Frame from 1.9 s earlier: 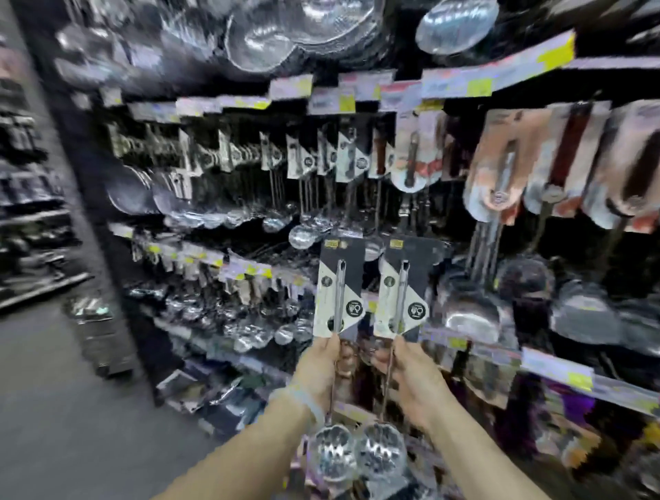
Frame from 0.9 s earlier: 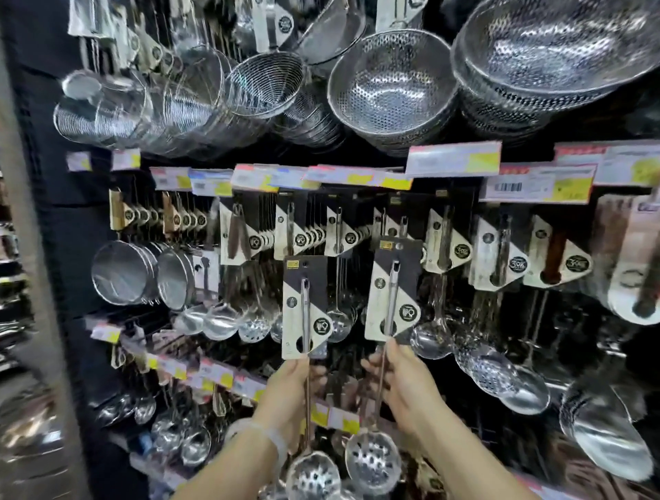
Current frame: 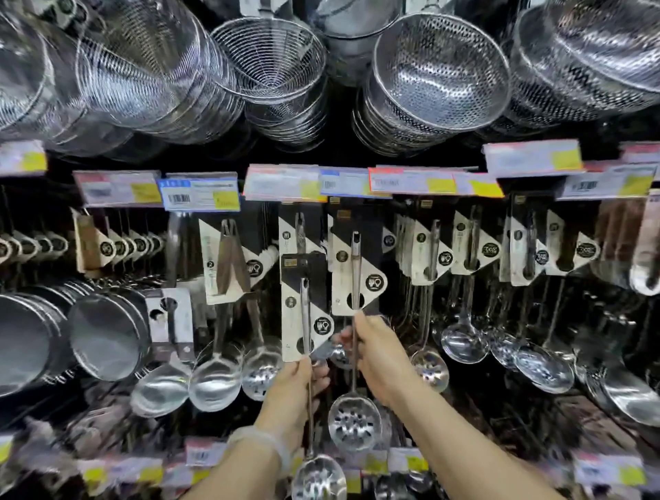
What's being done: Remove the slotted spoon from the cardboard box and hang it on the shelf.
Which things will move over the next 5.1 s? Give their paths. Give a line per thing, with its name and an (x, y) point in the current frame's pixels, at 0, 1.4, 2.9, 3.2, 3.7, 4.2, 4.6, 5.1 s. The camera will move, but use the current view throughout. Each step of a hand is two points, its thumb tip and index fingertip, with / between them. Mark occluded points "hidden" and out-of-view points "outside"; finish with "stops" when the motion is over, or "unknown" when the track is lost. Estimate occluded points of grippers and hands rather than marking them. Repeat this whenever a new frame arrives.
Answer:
carded steel slotted spoon: (355, 328) (347, 277) hidden hidden hidden hidden hidden hidden
carded steel slotted spoon: (308, 377) (330, 369) (347, 295) (347, 293) (339, 288) hidden hidden hidden
left hand: (307, 356)/(325, 361) (329, 353)/(343, 356) (348, 346)/(351, 336) (351, 347)/(350, 332) (447, 402)/(436, 349) outside outside outside
right hand: (355, 310)/(347, 327) (326, 332)/(331, 320) (344, 259)/(356, 242) (341, 266)/(355, 256) (456, 384)/(454, 370) outside outside unknown

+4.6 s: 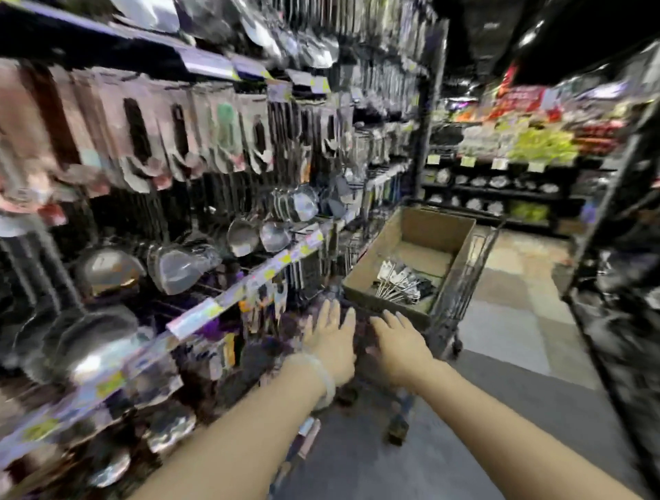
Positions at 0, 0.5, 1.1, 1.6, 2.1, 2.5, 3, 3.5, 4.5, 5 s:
carded steel slotted spoon: hidden hidden hidden (396, 290) (393, 280) (384, 271) (378, 274) (383, 262) (287, 285) outside
carded steel slotted spoon: hidden hidden hidden hidden hidden (392, 266) (389, 278) (405, 258) (313, 263) outside
left hand: (351, 346)/(348, 301) (382, 271)/(385, 248) (376, 269)/(381, 259) (381, 282)/(383, 281) (393, 271)/(392, 274) (387, 262)/(391, 264) (381, 266)/(384, 266) (385, 254)/(388, 254) (283, 276)/(294, 280) outside
right hand: (367, 346)/(370, 311) (405, 270)/(412, 259) (400, 268)/(405, 269) (391, 290)/(392, 296) (393, 279)/(392, 277) (396, 277)/(396, 274) (389, 281)/(385, 283) (407, 260)/(405, 260) (302, 258)/(305, 263) outside

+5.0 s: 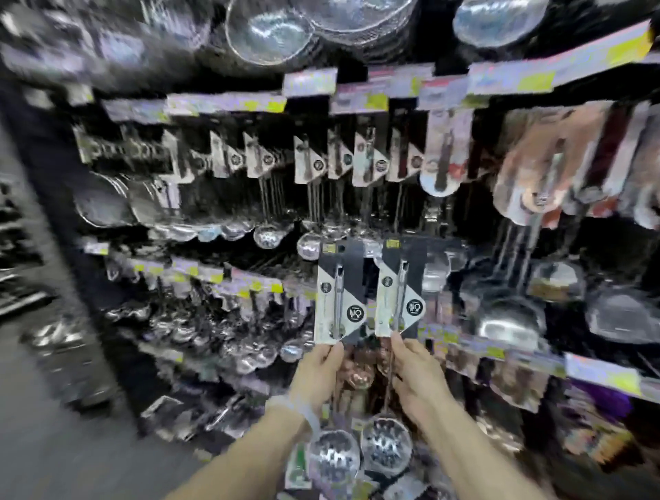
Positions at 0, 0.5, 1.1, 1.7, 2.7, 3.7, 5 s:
carded steel slotted spoon: (336, 361) (213, 291) (207, 234) (196, 228) (209, 227) (222, 193) (224, 189)
carded steel slotted spoon: (394, 354) (253, 281) (241, 226) (241, 190) (248, 187) hidden hidden
left hand: (342, 344)/(349, 361) (220, 280)/(228, 291) (214, 227)/(218, 234) (205, 218)/(209, 225) (216, 219)/(223, 225) (236, 187)/(240, 192) (237, 181)/(241, 187)
right hand: (390, 335)/(387, 346) (248, 267)/(245, 276) (240, 215)/(235, 220) (240, 175)/(232, 179) (244, 177)/(242, 182) (231, 170)/(233, 166) (232, 162)/(235, 162)

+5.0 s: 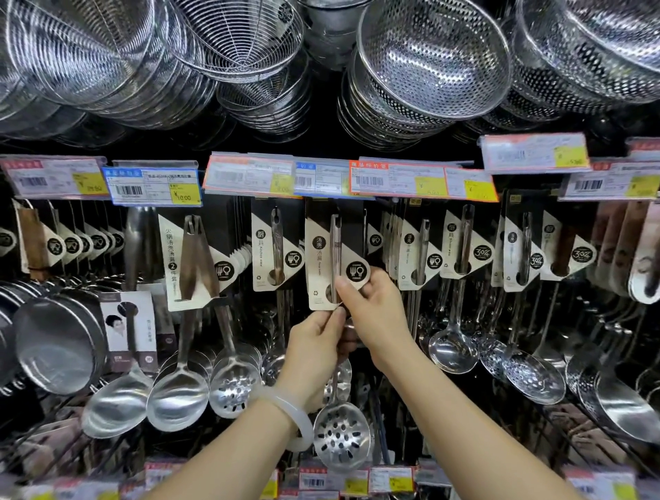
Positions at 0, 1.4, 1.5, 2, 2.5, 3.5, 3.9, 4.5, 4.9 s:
carded steel slotted spoon: (338, 330) (325, 301) (323, 303) (323, 303) hidden hidden hidden hidden hidden
left hand: (342, 308)/(358, 318) (324, 320)/(327, 326) (321, 335)/(313, 321) (535, 468)/(538, 399) outside outside outside outside outside
right hand: (337, 276)/(343, 275) (342, 285)/(342, 280) (349, 301)/(350, 295) (543, 493)/(536, 429) outside outside outside outside outside

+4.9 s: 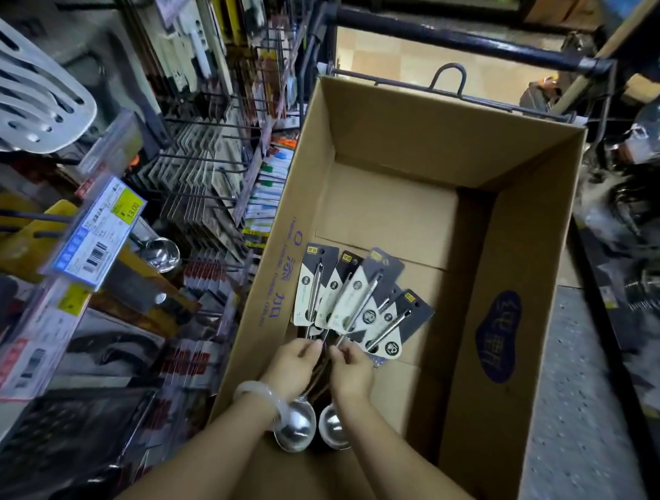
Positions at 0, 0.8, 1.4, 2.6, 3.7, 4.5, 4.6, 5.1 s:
carded steel soup ladle: (336, 346) (292, 352) (290, 351) (301, 353) hidden hidden hidden hidden
carded steel soup ladle: (361, 355) (354, 361) (349, 351) (365, 308) hidden hidden hidden hidden
left hand: (320, 339)/(327, 348) (301, 339)/(308, 345) (296, 329)/(305, 344) (297, 326)/(315, 341) unknown
right hand: (331, 350)/(332, 357) (349, 356)/(347, 359) (345, 335)/(340, 349) (358, 291)/(350, 306) unknown

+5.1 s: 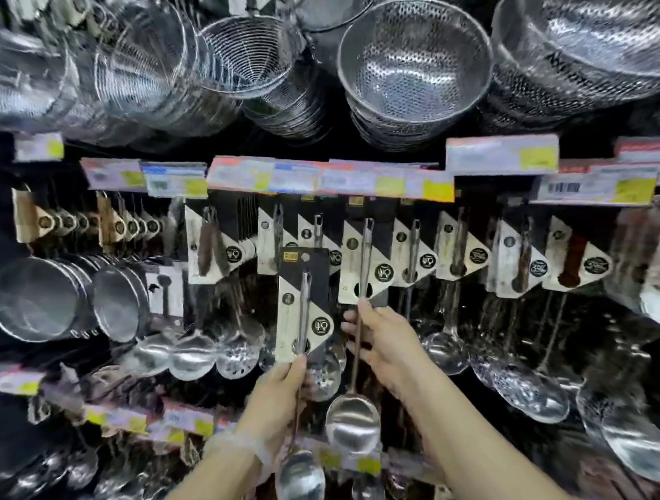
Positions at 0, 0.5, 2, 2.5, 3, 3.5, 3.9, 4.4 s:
carded steel soup ladle: (300, 376) (290, 360) (357, 311) (364, 297) (369, 283) (362, 280) (362, 280) hidden
carded steel soup ladle: (360, 322) (367, 287) hidden hidden hidden hidden hidden hidden
left hand: (301, 353)/(313, 375) (298, 344)/(305, 365) (367, 294)/(377, 308) (365, 330)/(371, 327) (368, 320)/(370, 311) (374, 337)/(357, 306) outside/(504, 431) unknown
right hand: (357, 298)/(352, 310) (364, 267)/(358, 275) (362, 269)/(380, 250) (366, 258)/(389, 240) (368, 250)/(387, 237) (359, 300)/(378, 289) outside/(560, 499) unknown

